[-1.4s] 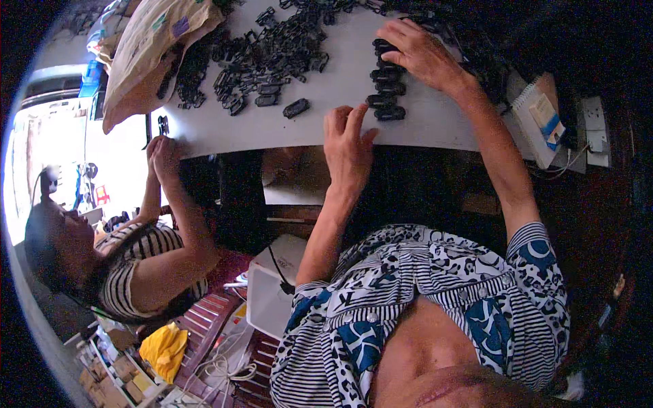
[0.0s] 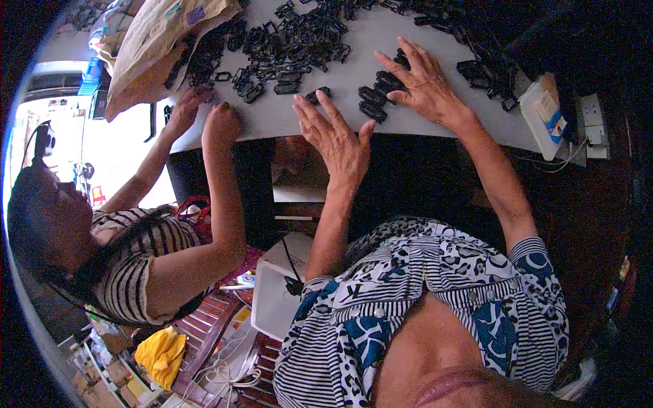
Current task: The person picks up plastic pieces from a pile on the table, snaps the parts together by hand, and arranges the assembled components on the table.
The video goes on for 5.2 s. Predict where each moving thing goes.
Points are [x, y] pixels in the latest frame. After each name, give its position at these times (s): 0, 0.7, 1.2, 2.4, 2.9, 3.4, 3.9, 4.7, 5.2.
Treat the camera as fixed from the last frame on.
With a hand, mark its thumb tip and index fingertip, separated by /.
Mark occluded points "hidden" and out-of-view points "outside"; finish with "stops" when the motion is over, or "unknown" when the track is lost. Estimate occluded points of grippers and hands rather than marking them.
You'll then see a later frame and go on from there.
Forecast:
black plastic buckle insert: hidden hidden hidden hidden [354, 60] [367, 52] [444, 51] [441, 72] [437, 92]
black plastic buckle frame: [470, 69] [470, 69] [470, 69] [470, 69] [476, 68] [481, 66] [470, 70] [453, 77] [447, 82]
assembled black plastic buckle: [372, 111] [372, 111] [341, 126] [349, 100] stops
assembled black plastic buckle: [372, 96] [372, 96] [343, 98] [333, 83] stops
assembled black plastic buckle: [386, 89] [367, 95] hidden [355, 86] stops
assembled black plastic buckle: [390, 79] [374, 86] [367, 97] [370, 80] stops
assembled black plastic buckle: [402, 60] [392, 70] [401, 71] hidden [387, 59] stops
bunch of loose black plastic pieces: [318, 41] [318, 41] [318, 41] [321, 35] [402, 6] [420, 21] stops
left hand: [374, 120]/[321, 92] [364, 123]/[329, 87] [325, 133]/[333, 115] [352, 106]/[323, 73] [354, 100]/[329, 69] [353, 54]/[361, 42] [434, 59]/[431, 46] [444, 83]/[440, 70] [433, 102]/[430, 84]
right hand: [387, 96]/[379, 55] [368, 99]/[368, 60] [368, 125]/[343, 102] [321, 65]/[295, 50] [403, 22]/[386, 8] [489, 64]/[487, 53] [464, 51]/[466, 39] [456, 80]/[457, 59] [451, 86]/[451, 69]

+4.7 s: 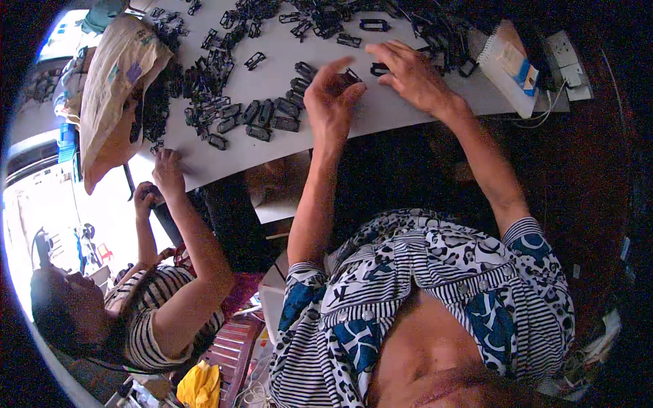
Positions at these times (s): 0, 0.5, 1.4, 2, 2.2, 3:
black plastic buckle insert: [351, 78] [356, 100] [347, 105] [348, 106] [347, 106] [354, 102]
black plastic buckle frame: [381, 69] [375, 78] [363, 99] stops
left hand: [362, 87]/[353, 74] [360, 110]/[348, 93] [349, 116]/[341, 98] [352, 116]/[345, 97] [350, 116]/[342, 98] [349, 109]/[347, 97]
right hand: [378, 76]/[369, 53] [373, 86]/[366, 67] [371, 102]/[362, 89] [367, 108]/[363, 92] stops

